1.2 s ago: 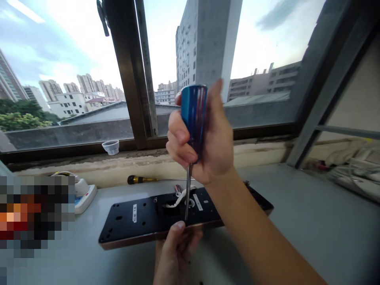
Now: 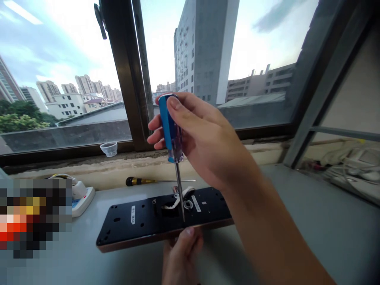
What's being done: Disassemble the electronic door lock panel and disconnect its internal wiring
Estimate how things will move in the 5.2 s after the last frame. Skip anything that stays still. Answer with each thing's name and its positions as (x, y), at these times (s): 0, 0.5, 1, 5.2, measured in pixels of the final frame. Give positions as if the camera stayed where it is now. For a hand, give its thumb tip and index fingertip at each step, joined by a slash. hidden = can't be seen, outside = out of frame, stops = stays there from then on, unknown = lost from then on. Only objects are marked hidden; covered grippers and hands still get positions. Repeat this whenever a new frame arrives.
blue-handled screwdriver: (174, 146) (183, 145) (175, 144) (315, 203)
black door lock panel: (176, 217) (177, 216) (176, 216) (186, 213)
left hand: (189, 227)/(187, 225) (203, 214)/(205, 215) (204, 216)/(205, 213) unknown
right hand: (168, 96)/(158, 105) (190, 96)/(158, 93) (170, 103)/(167, 109) (379, 173)/(319, 188)

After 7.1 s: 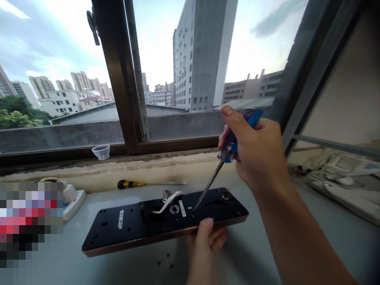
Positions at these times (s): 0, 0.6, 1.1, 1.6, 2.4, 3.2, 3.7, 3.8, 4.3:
blue-handled screwdriver: (229, 150) (230, 151) (228, 150) (229, 150) (227, 151) (227, 151) (206, 152) (196, 153) (211, 151)
right hand: (222, 107)/(225, 134) (224, 107)/(227, 135) (222, 108)/(226, 135) (224, 107)/(226, 135) (223, 108)/(226, 137) (220, 110)/(223, 133) (241, 98)/(195, 118) (211, 109)/(188, 125) (202, 114)/(208, 119)

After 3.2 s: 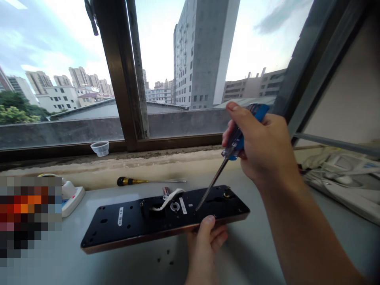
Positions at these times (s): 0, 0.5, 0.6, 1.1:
blue-handled screwdriver: (232, 147) (212, 146) (202, 148) (216, 146)
right hand: (226, 104)/(228, 128) (256, 85)/(201, 110) (221, 99)/(193, 118) (208, 107)/(212, 113)

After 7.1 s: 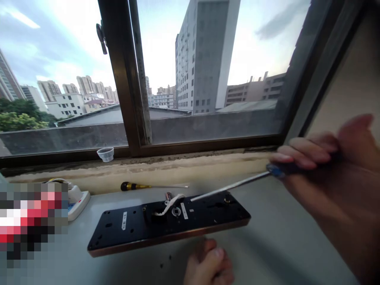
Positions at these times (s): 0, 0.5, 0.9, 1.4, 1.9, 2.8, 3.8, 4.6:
blue-handled screwdriver: (273, 170) (239, 148) (228, 150) (224, 151) (214, 152) (205, 147) (200, 146) (198, 149)
right hand: (364, 114)/(333, 154) (260, 119)/(255, 124) (246, 130)/(238, 126) (240, 132)/(233, 127) (222, 129)/(214, 120) (217, 114)/(201, 114) (216, 106)/(198, 120) (197, 112)/(198, 121)

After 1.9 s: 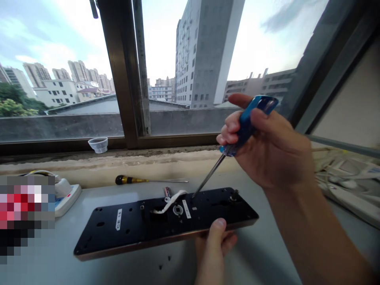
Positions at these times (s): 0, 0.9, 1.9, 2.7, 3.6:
blue-handled screwdriver: (235, 142) (218, 138) (214, 135) (214, 139) (216, 139)
right hand: (251, 111)/(237, 100) (237, 96)/(220, 93) (245, 79)/(213, 102) (219, 86)/(216, 102) (222, 87)/(221, 100)

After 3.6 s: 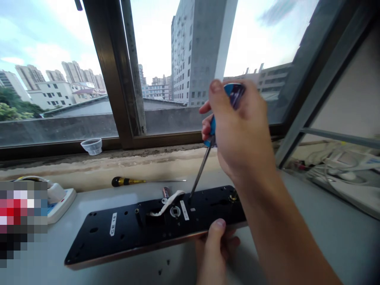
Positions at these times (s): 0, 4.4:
blue-handled screwdriver: (211, 136) (377, 168)
black door lock panel: (165, 222) (168, 229)

